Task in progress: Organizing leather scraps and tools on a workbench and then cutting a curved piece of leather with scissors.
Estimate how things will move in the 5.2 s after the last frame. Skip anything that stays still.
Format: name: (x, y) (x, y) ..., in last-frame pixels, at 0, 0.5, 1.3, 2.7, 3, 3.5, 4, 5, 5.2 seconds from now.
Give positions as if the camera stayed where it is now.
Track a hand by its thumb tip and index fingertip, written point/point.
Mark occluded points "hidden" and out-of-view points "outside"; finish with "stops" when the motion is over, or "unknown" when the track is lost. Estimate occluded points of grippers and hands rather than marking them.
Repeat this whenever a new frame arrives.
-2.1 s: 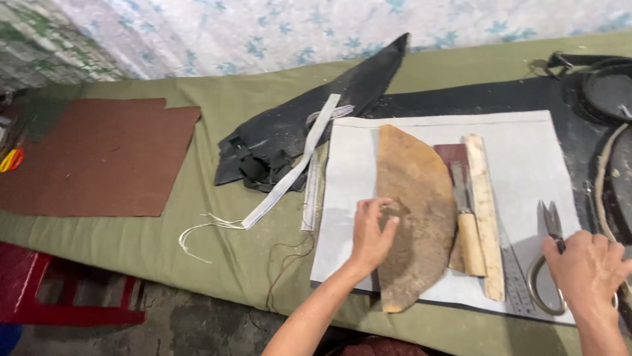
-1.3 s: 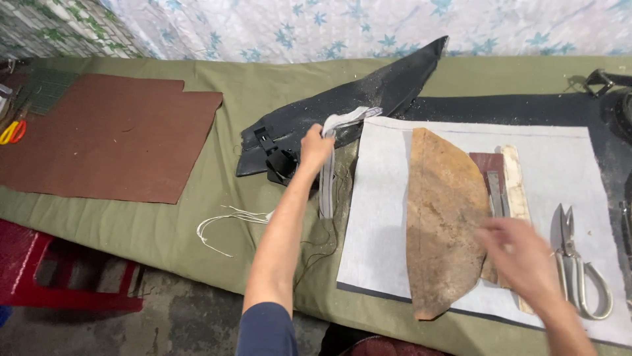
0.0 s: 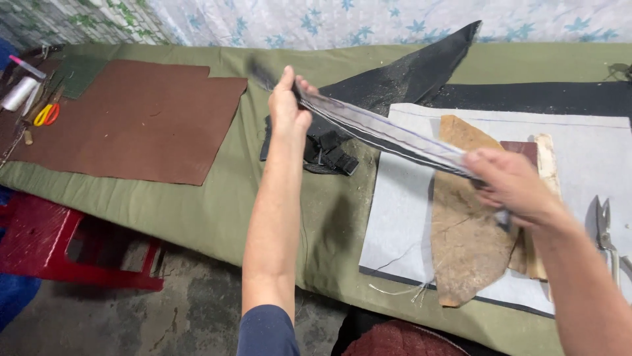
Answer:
bundle of stitched white and black strips: (385, 133) (533, 172) (606, 54) outside stops
black strap harness with phone clip: (326, 151) (326, 151) (326, 151) (325, 149) (320, 142) (279, 117) (289, 141) (450, 180) (451, 184)
loose brown thread: (434, 237) (408, 195) (399, 126) (399, 126) (399, 126) (399, 126) (399, 126) (399, 126) (363, 156)
left hand: (292, 68)/(293, 75) (408, 144)/(410, 116) (503, 41)/(515, 37) (319, 156)/(310, 134) (311, 143)/(317, 142) (250, 110)/(258, 107) (273, 129)/(279, 115) (305, 166)/(301, 144) (352, 164)/(344, 149)
right hand: (462, 158)/(461, 182) (510, 97)/(522, 116) outside (384, 205)/(383, 193) (326, 166)/(344, 126) (320, 121)/(312, 87) (318, 146)/(309, 132) (457, 179)/(456, 177) (457, 184)/(454, 178)

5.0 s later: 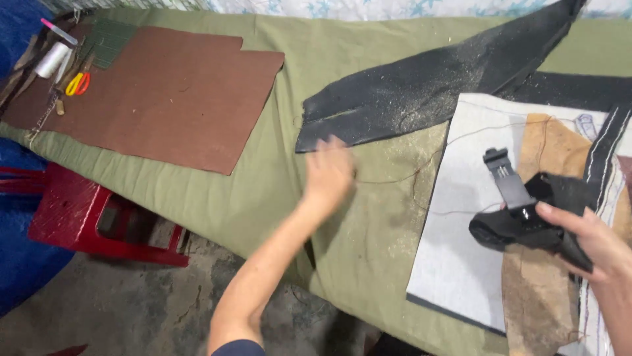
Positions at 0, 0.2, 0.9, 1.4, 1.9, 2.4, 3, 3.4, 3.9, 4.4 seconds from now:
black strap harness with phone clip: (533, 213) (535, 219) (564, 217) (546, 232) (588, 244) (558, 241) stops
loose brown thread: (425, 168) (420, 173) (470, 200) (466, 211) stops
left hand: (344, 172)/(343, 147) (403, 176)/(393, 156) (505, 224)/(497, 197) (549, 244)/(522, 203) (575, 232)/(544, 198) outside outside outside outside outside
right hand: (538, 209)/(534, 205) (539, 217)/(532, 206) (556, 207)/(564, 193) (624, 295)/(624, 262) outside outside outside outside outside outside

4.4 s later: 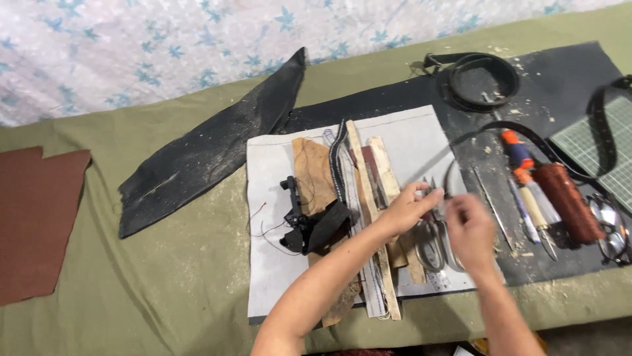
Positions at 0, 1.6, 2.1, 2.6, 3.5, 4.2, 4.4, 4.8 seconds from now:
long black belt with holes: (533, 138) (476, 149) (490, 110) (387, 252) (330, 195) (398, 203) (396, 211) (400, 192)
coiled black belt: (482, 81) (482, 81) (482, 81) (482, 81) (482, 81) (482, 81) (482, 81) (497, 76)
left hand: (438, 190)/(426, 187) (423, 202)/(428, 169) (469, 195)/(457, 153) (399, 302)/(406, 249) (331, 162)/(324, 157) (384, 243)/(361, 205) (401, 282)/(383, 243) (385, 251)/(374, 235)

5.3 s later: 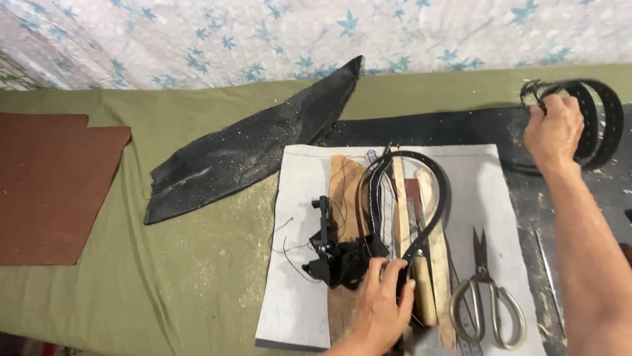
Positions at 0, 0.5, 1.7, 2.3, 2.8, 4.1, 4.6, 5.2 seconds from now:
long black belt with holes: (423, 237) (413, 306) stops
coiled black belt: (583, 124) (422, 217) (390, 237) stops
spool of brown thread: outside outside outside outside (457, 217) (458, 233) stops
glue bottle with orange cap: (609, 284) (609, 284) (609, 284) (609, 284) (609, 284) (470, 350) outside outside
left hand: (413, 285)/(404, 266) (367, 237)/(354, 222) (368, 312)/(352, 269) (369, 331)/(362, 296) (376, 347)/(374, 317) outside/(454, 331) outside outside
right hand: (533, 109)/(540, 109) (404, 257)/(398, 255) (563, 294)/(583, 282) outside (447, 230)/(470, 213) outside/(464, 351) outside/(389, 352) outside

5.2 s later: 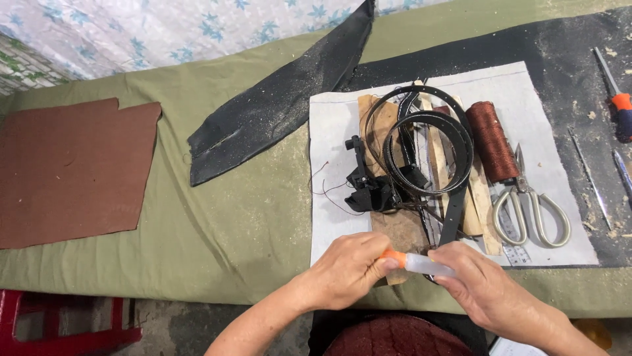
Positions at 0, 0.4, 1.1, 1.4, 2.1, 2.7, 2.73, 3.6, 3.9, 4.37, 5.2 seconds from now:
large metal scissors: (524, 196) (524, 196) (524, 196) (524, 196) (524, 196) (524, 196) (524, 196) (546, 226) (543, 248) outside outside
black strap harness with phone clip: (370, 186) (370, 186) (370, 186) (370, 186) (370, 186) (370, 186) (370, 186) (370, 186) (375, 183) (400, 177) (400, 177)
glue bottle with orange cap: (419, 263) (453, 268) (486, 230) (491, 221) (542, 176) (548, 155) (537, 157) stops
blue pen and wooden awl: (624, 178) (624, 178) (624, 178) (624, 178) (624, 178) (624, 178) (624, 178) (624, 178) (624, 178) (624, 178) outside
left hand: (394, 261)/(374, 264) (420, 274)/(396, 267) (451, 251)/(447, 214) (449, 219)/(425, 231) (475, 222)/(471, 195) (413, 245)/(417, 232) (408, 245)/(412, 235) (374, 234)/(364, 219) (375, 186)/(359, 172) (352, 198)/(344, 187) (375, 185)/(359, 166)
right hand: (441, 283)/(432, 258) (451, 276)/(435, 272) (485, 246)/(470, 239) (488, 246)/(475, 228) (531, 200)/(525, 193) (544, 193)/(548, 184) (541, 200)/(545, 192) (524, 243)/(538, 253) (516, 266)/(525, 262) (612, 247)/(629, 233) outside

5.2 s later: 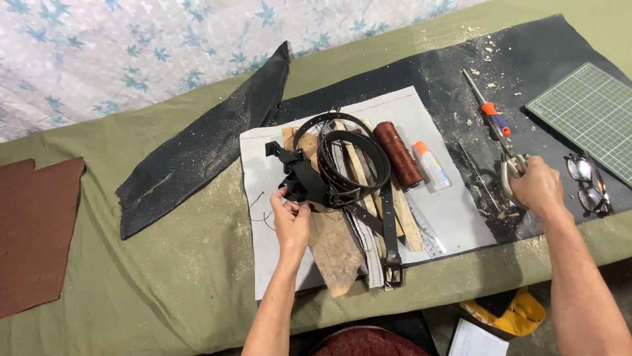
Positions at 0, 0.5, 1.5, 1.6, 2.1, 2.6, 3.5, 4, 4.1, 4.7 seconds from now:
large metal scissors: (511, 163) (430, 165) (468, 168) (462, 165) (421, 154) (483, 115) (420, 158) (431, 163) (437, 165) (412, 214)
curved tan leather piece: (324, 225) (300, 229) (247, 218) (248, 218) (233, 218) (252, 190) (182, 320) (110, 284) (74, 277) (199, 215)
blue pen and wooden awl: (517, 170) (428, 192) stops
orange and blue screwdriver: (489, 109) (489, 109) (489, 109) (489, 109) (489, 109) (486, 111) (418, 162) (415, 166) stops
thin metal rod: (478, 175) (478, 175) (461, 150) (456, 151) (417, 187) (400, 202) stops
left hand: (304, 206)/(288, 191) (285, 215)/(273, 191) (234, 225)/(226, 194) (234, 227)/(227, 195) (215, 230)/(205, 199) (201, 252)/(232, 212) (165, 342)/(179, 315) (39, 339)/(94, 280) (27, 327)/(75, 277) (165, 240)/(160, 207)
right hand: (512, 178)/(519, 176) (427, 184)/(442, 175) (475, 176)/(482, 170) (476, 172)/(481, 169) (433, 177)/(431, 176) (486, 124)/(510, 113) (425, 173)/(437, 168) (437, 181)/(451, 173) (442, 184)/(455, 178) (435, 216)/(413, 221)

